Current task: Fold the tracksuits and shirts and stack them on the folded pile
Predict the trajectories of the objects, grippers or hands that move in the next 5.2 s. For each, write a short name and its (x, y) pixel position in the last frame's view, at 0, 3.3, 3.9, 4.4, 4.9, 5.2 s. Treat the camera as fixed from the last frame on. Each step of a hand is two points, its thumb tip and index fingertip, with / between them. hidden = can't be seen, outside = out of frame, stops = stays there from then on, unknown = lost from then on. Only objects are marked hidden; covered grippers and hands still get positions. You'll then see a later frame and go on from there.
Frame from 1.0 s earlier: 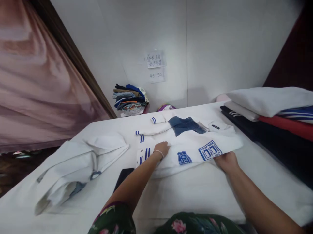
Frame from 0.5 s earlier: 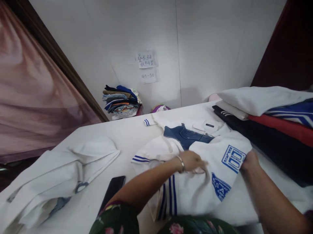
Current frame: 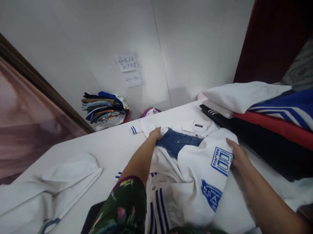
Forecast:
white jacket with denim chest panel and blue stripes: (188, 162) (171, 166) (169, 156) (167, 161) (168, 163) (171, 166)
left hand: (163, 135)/(161, 127) outside (147, 154)/(147, 148) (127, 190)/(124, 183) (128, 189)/(131, 189) (120, 208)/(121, 205)

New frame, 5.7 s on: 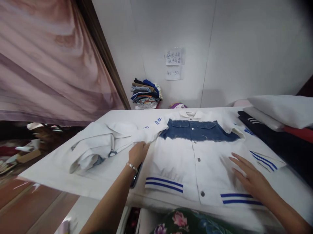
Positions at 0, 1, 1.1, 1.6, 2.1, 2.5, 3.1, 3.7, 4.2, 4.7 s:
left hand: (149, 144)/(146, 148) (153, 127)/(153, 129) (161, 129)/(158, 133) (160, 124)/(158, 127) unknown
right hand: (235, 171)/(229, 157) (200, 165)/(197, 153) stops

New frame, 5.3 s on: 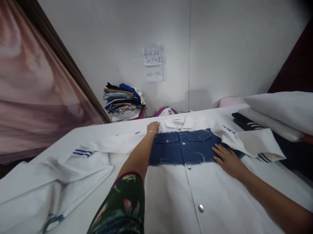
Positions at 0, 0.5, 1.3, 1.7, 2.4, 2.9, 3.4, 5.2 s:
white jacket with denim chest panel and blue stripes: (188, 172) (187, 170) (187, 170) (188, 170) (189, 171) (190, 174) (193, 182) (190, 186)
left hand: (159, 123)/(159, 125) (169, 123)/(168, 121) (177, 129)/(173, 125) (155, 134)/(152, 130) (155, 145)/(152, 138) (162, 172)/(161, 159) outside (133, 227)/(131, 208)
right hand: (214, 158)/(211, 148) (213, 157)/(211, 148) (213, 157)/(211, 148) (213, 157)/(211, 148) (214, 156)/(212, 147) (238, 169)/(234, 158) outside/(298, 219) outside/(285, 207)

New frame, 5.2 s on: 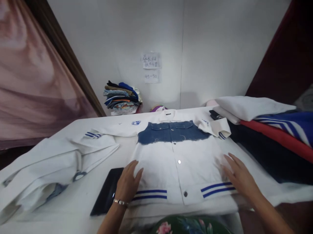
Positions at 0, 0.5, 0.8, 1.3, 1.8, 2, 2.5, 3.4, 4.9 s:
left hand: (139, 168)/(136, 162) (144, 171)/(141, 163) (141, 176)/(144, 169) (144, 174)/(141, 164) (145, 173)/(142, 164) (142, 172)/(141, 164) (159, 168)/(159, 161) (215, 142)/(218, 150) unknown
right hand: (227, 169)/(227, 158) (221, 165)/(219, 156) (226, 139)/(234, 132) (234, 130)/(232, 130) (213, 147)/(212, 143) (212, 156)/(211, 143) (237, 143)/(237, 139) (218, 153)/(216, 142) (198, 173)/(189, 162)

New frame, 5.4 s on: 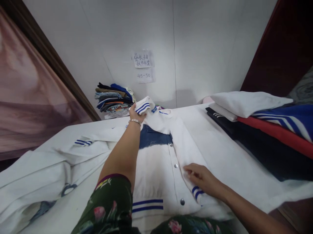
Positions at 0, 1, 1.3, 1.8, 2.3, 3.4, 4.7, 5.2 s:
left hand: (135, 104)/(139, 104) (185, 156)/(193, 155) (190, 169)/(198, 171) (188, 175)/(197, 207) (177, 159)/(177, 157) (184, 163)/(192, 172) (171, 154)/(169, 148) (173, 142)/(167, 137)
right hand: (189, 175)/(183, 170) (199, 149)/(193, 148) (197, 150)/(196, 144) (200, 159)/(199, 147) (195, 180)/(191, 166) (206, 177)/(200, 174) (189, 170)/(184, 162) (175, 129)/(177, 122)

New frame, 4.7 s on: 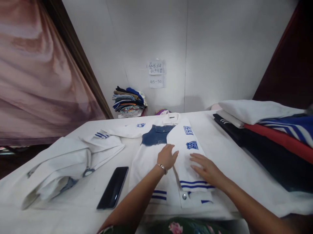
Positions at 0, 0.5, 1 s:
left hand: (177, 151)/(175, 146) (179, 143)/(174, 138) (179, 141)/(175, 138)
right hand: (193, 166)/(188, 160) (182, 131)/(184, 125) (179, 134)/(180, 130)

